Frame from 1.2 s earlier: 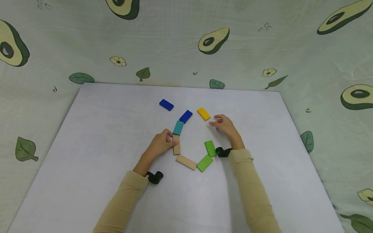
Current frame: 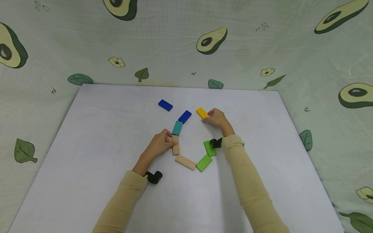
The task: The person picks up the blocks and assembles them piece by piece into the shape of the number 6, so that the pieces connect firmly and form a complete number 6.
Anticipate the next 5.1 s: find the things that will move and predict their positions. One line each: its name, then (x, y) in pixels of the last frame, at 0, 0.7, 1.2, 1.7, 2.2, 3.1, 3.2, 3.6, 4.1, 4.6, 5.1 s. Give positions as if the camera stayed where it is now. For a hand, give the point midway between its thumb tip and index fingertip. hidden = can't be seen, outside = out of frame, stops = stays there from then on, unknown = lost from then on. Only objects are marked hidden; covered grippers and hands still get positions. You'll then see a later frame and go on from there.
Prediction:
yellow block: (203, 113) (204, 113) (209, 112) (207, 121) (200, 129) (200, 134) stops
right hand: (207, 117) (209, 118) (215, 117) (214, 122) (207, 128) (207, 134) stops

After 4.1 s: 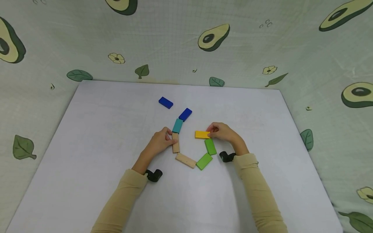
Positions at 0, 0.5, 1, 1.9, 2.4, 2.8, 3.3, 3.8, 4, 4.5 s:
right hand: (210, 134) (208, 134) (209, 135) (210, 134) (205, 121) (189, 110) (177, 101) (168, 103) (169, 104) (171, 105)

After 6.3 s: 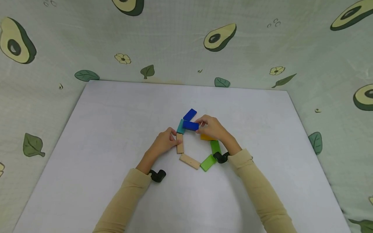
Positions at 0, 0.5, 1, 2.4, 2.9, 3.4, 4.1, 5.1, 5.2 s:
dark blue block: (191, 126) (192, 132) (191, 135) stops
right hand: (196, 128) (198, 133) (196, 134) (209, 132) (213, 136) (211, 137) stops

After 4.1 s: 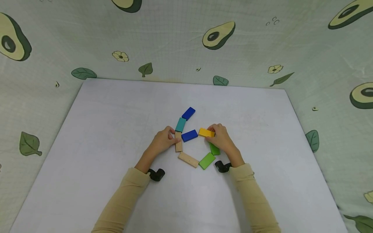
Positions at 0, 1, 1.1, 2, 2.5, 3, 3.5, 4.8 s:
left hand: (178, 137) (177, 138) (177, 137) (177, 138) (176, 137) (176, 137) (174, 132) (181, 122)
right hand: (208, 135) (207, 137) (207, 137) (207, 138) (207, 135) (200, 118) (194, 110) (194, 112)

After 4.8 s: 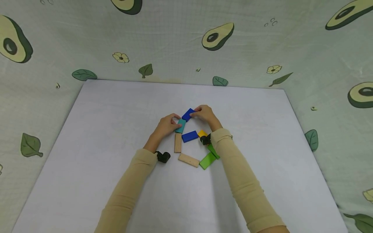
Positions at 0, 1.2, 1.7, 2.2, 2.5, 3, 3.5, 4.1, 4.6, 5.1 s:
plain wooden block: (189, 161) (189, 161) (189, 161) (189, 161) (188, 159) (187, 159) (186, 160) (182, 161) stops
left hand: (181, 122) (178, 127) (177, 136) (176, 141) stops
right hand: (194, 113) (199, 113) (211, 133) (193, 158) (188, 160) (187, 161) (185, 162) (181, 163) (179, 162) (182, 160)

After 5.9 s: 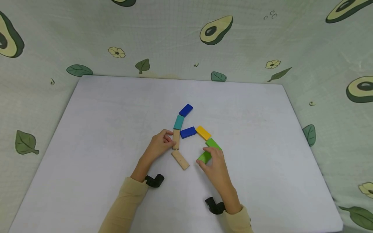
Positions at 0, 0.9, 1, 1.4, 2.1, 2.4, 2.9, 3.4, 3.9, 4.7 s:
green block: (205, 157) (205, 157) (205, 157) (204, 157) (198, 162) stops
right hand: (201, 157) (207, 160) (207, 160) (207, 162) (199, 167) (197, 169) (202, 163) (217, 150) (218, 146) (215, 147)

